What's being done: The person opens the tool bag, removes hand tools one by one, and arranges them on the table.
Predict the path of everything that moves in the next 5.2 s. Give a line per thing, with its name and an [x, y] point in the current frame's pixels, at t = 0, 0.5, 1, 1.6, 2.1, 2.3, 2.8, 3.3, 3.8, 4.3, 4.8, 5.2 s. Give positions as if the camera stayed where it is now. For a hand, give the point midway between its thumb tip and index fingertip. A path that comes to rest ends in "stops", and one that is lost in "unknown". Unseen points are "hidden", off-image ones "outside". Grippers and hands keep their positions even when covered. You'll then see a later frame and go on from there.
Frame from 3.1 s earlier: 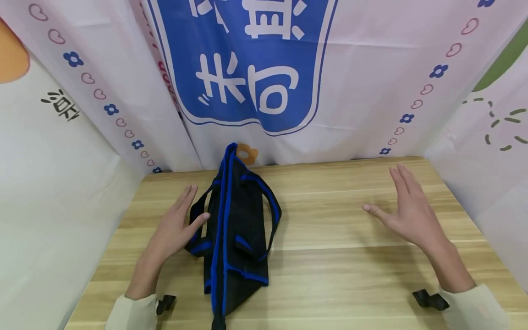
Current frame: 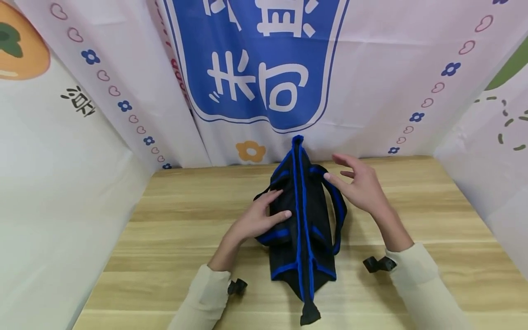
left hand: [278, 200] [274, 171] [282, 155] [285, 149] [286, 150] [286, 150] [285, 146] [286, 145] [282, 145] [279, 144] stops
right hand: [321, 164] [310, 146] [299, 140] [294, 139] [293, 138] [293, 138] [294, 141] [294, 144] [291, 147] [292, 168] [296, 190] [298, 209]

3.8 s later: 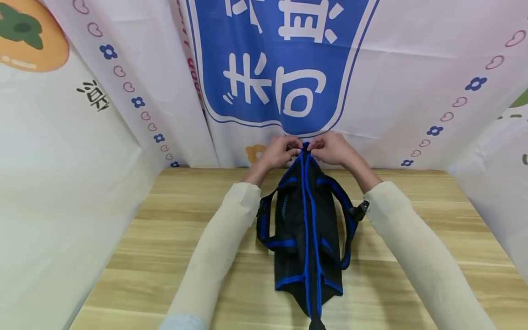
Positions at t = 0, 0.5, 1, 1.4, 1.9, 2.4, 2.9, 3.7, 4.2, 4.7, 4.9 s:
left hand: [294, 150] [291, 149] [290, 149] [290, 148] [289, 148] [289, 149] [291, 148] [300, 176] [295, 185] [277, 186] [283, 191]
right hand: [303, 153] [304, 174] [308, 198] [310, 218] [314, 249] [317, 273] [314, 253] [307, 201] [314, 200] [327, 197] [326, 199]

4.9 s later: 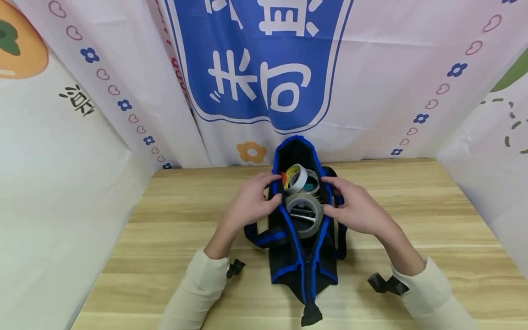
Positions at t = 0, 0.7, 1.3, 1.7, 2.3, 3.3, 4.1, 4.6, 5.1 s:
left hand: [274, 186] [264, 202] [235, 202] [238, 201] [246, 197] [245, 199] stops
right hand: [316, 192] [330, 200] [352, 202] [349, 202] [342, 191] [301, 187] [287, 199] [285, 202] [284, 202]

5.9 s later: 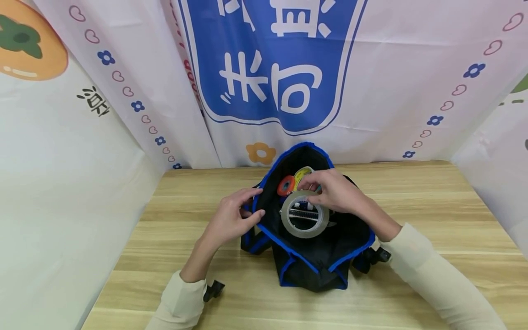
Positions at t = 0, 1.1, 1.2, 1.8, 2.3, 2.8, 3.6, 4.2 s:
wide clear packing tape roll: [304, 214] [357, 161] [363, 159] [381, 165] [379, 171] [377, 179] [372, 181] [377, 179]
right hand: [295, 195] [365, 146] [371, 145] [389, 153] [386, 163] [383, 169] [378, 173] [371, 162]

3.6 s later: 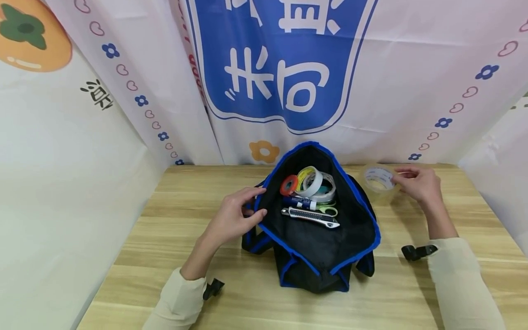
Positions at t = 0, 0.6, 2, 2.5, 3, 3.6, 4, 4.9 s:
white tape roll with yellow core: [309, 181] [309, 181] [309, 181] [309, 181] [309, 181] [308, 187] [323, 183] [388, 168]
right hand: [384, 175] [377, 164] [312, 160] [302, 166] [304, 170] [309, 174] [323, 169] [394, 158]

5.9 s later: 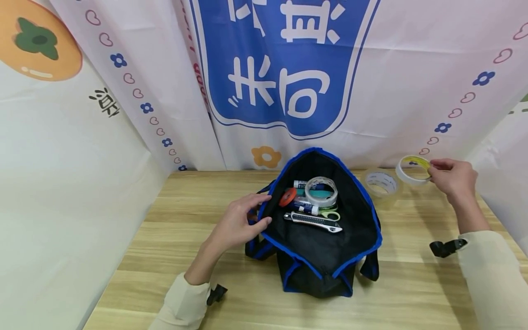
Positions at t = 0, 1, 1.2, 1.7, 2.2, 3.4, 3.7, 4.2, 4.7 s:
white tape roll with yellow core: [414, 171] [399, 175] stops
thin clear tape roll: [321, 192] [321, 192] [321, 192] [321, 192] [321, 192] [321, 192] [318, 192] [317, 191] [307, 200]
right hand: [422, 166] [405, 172] [398, 166] [366, 161] [343, 165] [303, 190] [302, 195] [303, 199] [296, 207]

